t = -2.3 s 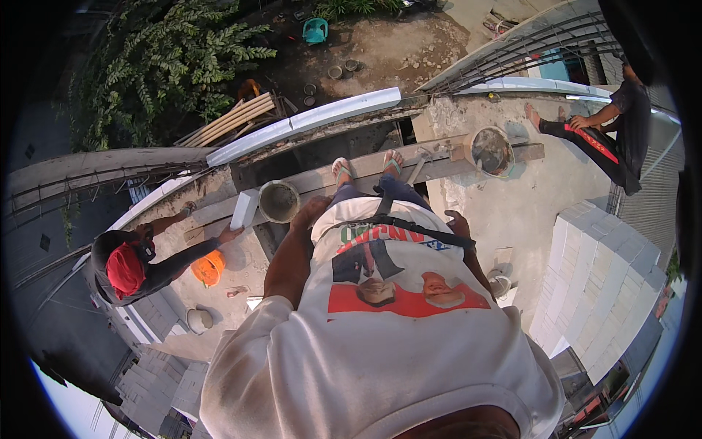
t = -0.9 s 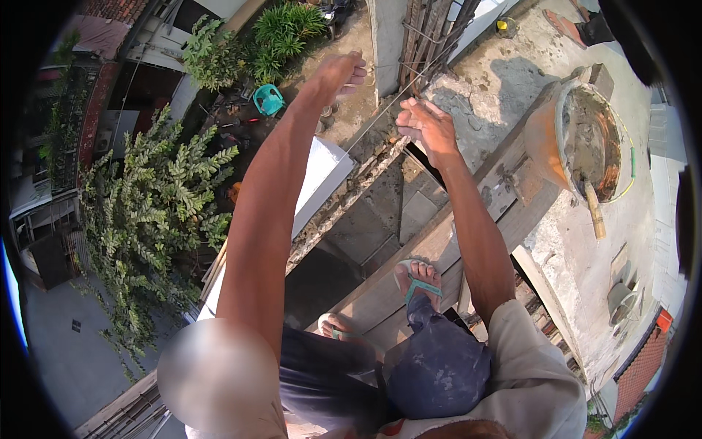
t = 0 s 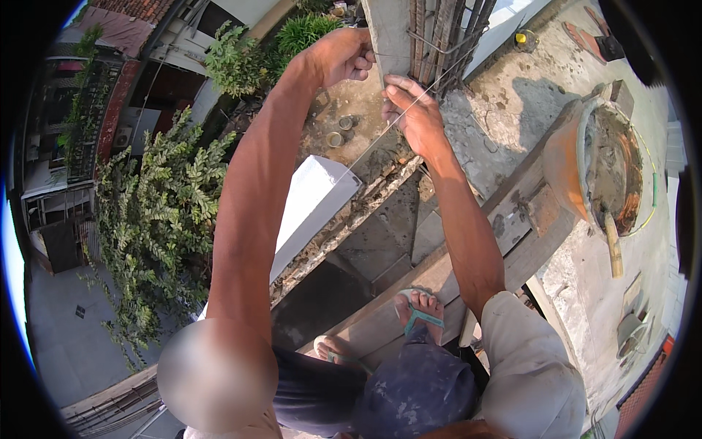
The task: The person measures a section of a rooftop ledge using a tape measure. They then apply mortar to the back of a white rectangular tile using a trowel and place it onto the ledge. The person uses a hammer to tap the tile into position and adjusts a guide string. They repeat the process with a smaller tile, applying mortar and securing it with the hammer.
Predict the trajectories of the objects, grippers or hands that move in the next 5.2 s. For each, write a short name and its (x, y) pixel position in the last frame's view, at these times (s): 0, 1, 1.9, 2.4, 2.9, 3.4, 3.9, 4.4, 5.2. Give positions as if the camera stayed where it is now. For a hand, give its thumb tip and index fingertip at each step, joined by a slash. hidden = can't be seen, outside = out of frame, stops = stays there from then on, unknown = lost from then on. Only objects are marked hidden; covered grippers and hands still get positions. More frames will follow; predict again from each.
white rectangular block: (248, 413) (248, 413) (249, 415) (253, 401) (218, 408) (263, 343) (366, 241) (457, 214) (486, 202)
wooden-handled trowel: (607, 214) (607, 214) (607, 214) (607, 214) (607, 214) (607, 214) (607, 214) (613, 192) (611, 168)
left hand: (375, 38)/(383, 50) (217, 387)/(254, 372) (270, 426)/(251, 432) (268, 418)/(247, 411) (224, 427)/(206, 416) (251, 379)/(225, 339) (317, 267)/(342, 215) (400, 220)/(428, 202) (447, 202)/(465, 183)
right hand: (392, 89)/(386, 80) (381, 387)/(332, 407) (313, 367)/(292, 373) (282, 379)/(282, 382) (268, 361)/(271, 366) (348, 345)/(343, 319) (586, 251)/(606, 233) (618, 199)/(622, 189) (618, 169)/(619, 174)

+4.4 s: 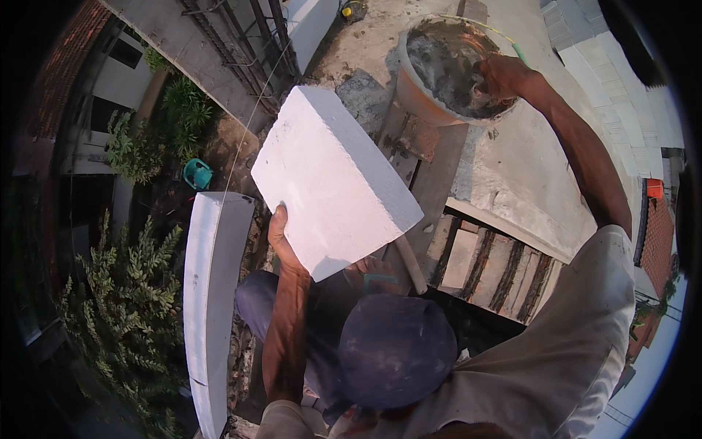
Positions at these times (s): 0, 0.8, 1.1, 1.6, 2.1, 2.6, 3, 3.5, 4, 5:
white rectangular block: (332, 181) (371, 152) (386, 141) (410, 118) (423, 106) (407, 106) (371, 115) (383, 124) (383, 113) (416, 47)
wooden-handled trowel: (478, 83) (464, 63) (466, 71) (472, 80) (499, 107) (518, 100) (520, 97) (451, 70) (483, 101) (458, 105)
left hand: (278, 208)/(301, 184) (302, 173)/(321, 152) (313, 157)/(334, 141) (332, 128)/(356, 116) (345, 111)/(371, 102) (333, 112)/(355, 104) (303, 132)/(325, 117) (311, 138)/(333, 122) (313, 124)/(333, 108) (355, 53)/(374, 38)
right hand: (485, 85)/(486, 76) (464, 60)/(468, 64) (469, 85)/(475, 88) (485, 106)/(482, 101) (511, 165)/(518, 142) (520, 157)/(527, 134) (527, 151)/(532, 131) (464, 86)/(467, 83) (491, 111)/(483, 115) (449, 164)/(463, 144)

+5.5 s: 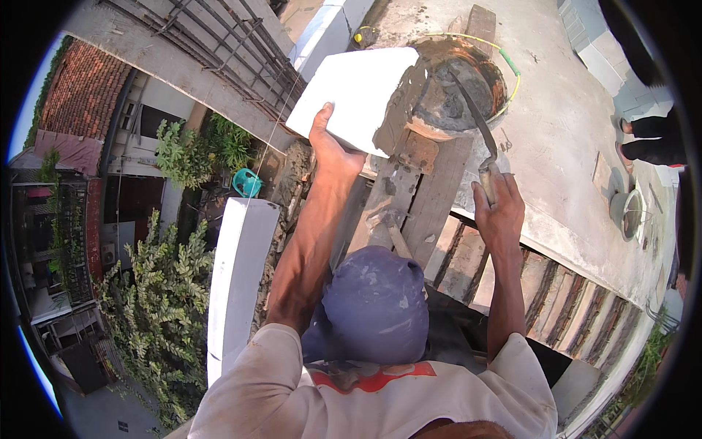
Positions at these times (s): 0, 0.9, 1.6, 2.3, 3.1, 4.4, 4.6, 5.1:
white rectangular block: (356, 99) (308, 151) (310, 158) (297, 154) (284, 151) (279, 152) stops
left hand: (331, 104)/(344, 96) (314, 175)/(283, 160) (324, 175)/(292, 150) (302, 170)/(279, 151) (291, 170)/(274, 144) (268, 175)/(250, 140) (266, 177)/(248, 142) (266, 190)/(240, 161)
right hand: (478, 187)/(490, 168) (332, 175)/(349, 156) (318, 153)/(312, 154) (303, 150)/(300, 151) (284, 148)/(312, 124) (299, 170)/(318, 136) (369, 210)/(381, 177) (409, 263)/(421, 250)

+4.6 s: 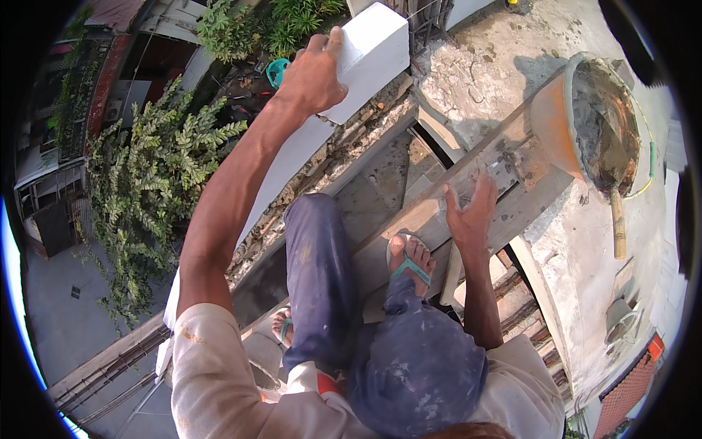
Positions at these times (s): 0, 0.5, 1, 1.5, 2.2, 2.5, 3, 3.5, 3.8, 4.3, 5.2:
white rectangular block: (365, 60) (363, 60) (361, 59) (356, 61) (357, 61) (356, 60) (350, 64) (350, 64) (350, 64) (350, 64) (364, 55)
wooden-handled claw hammer: (453, 269) (460, 245) (408, 155) (386, 141) (401, 142) (416, 151) (464, 227) (461, 223) (465, 225) (462, 204) (423, 43)
left hand: (338, 84)/(332, 30) (330, 102)/(309, 49) (323, 107)/(304, 56) (321, 109)/(301, 59) (321, 109)/(302, 60) (319, 111)/(300, 60) (314, 108)/(309, 89) (344, 149)/(347, 145) (310, 125)/(304, 107) (313, 74)/(294, 37) (338, 84)/(356, 31)
right hand: (448, 189)/(481, 160) (449, 260)/(466, 251) (402, 146)/(419, 132) (380, 126)/(404, 123) (390, 133)/(414, 120) (401, 163)/(427, 132) (445, 235)/(468, 209) (441, 238)/(459, 215) (444, 237)/(462, 212) (455, 213)/(472, 188) (443, 74)/(436, 42)

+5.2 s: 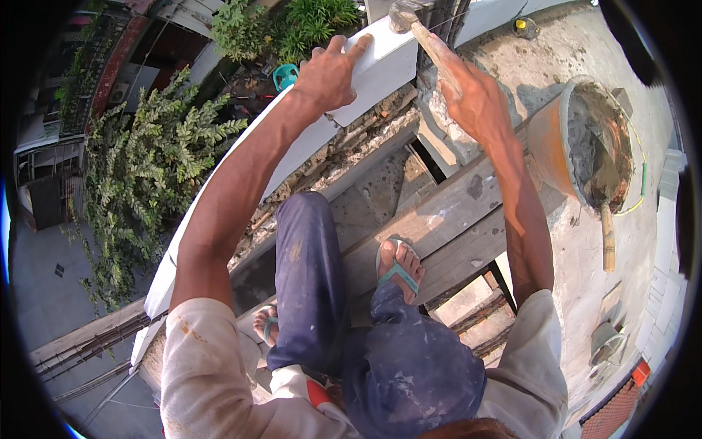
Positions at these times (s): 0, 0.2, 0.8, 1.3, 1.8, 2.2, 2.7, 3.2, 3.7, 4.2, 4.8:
wooden-handled claw hammer: (432, 49) (430, 51) (458, 101) (453, 114) (457, 119) (456, 117) (464, 232) (461, 248) (427, 128) (387, 85) (455, 264)
left hand: (345, 88)/(369, 39) (345, 89)/(368, 40) (343, 89)/(368, 40) (343, 90)/(366, 39) (343, 89)/(367, 39) (344, 90)/(369, 39) (322, 112)/(302, 47) (323, 142)/(300, 84) (322, 145)/(311, 88) (323, 148)/(310, 88) (335, 246)/(346, 214)
right hand: (446, 86)/(442, 55) (445, 86)/(442, 56) (447, 104)/(462, 78) (442, 106)/(449, 91) (445, 109)/(454, 91) (446, 110)/(455, 93) (450, 242)/(468, 211) (441, 270)/(460, 250) (431, 165)/(433, 119) (407, 127)/(391, 76) (438, 274)/(468, 257)

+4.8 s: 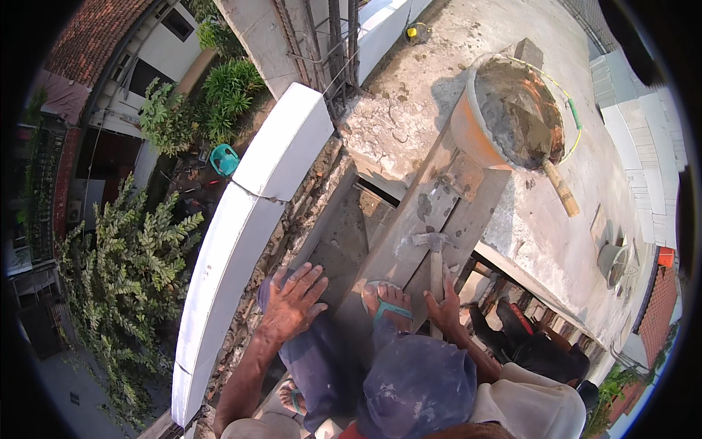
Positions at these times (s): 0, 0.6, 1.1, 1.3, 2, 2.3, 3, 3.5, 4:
wooden-handled claw hammer: (435, 277) (429, 275) (456, 295) (456, 295) (456, 295) (456, 295) hidden hidden hidden
left hand: (321, 309)/(319, 279) (300, 410)/(279, 362) outside outside outside (238, 428)/(251, 415) (528, 237)/(509, 216) (606, 101)/(592, 99) (569, 47)/(555, 48)
right hand: (424, 293)/(444, 266) (406, 305)/(427, 284) outside/(445, 434) outside outside outside (620, 348)/(617, 333) (647, 258)/(641, 244) (655, 167)/(649, 164)

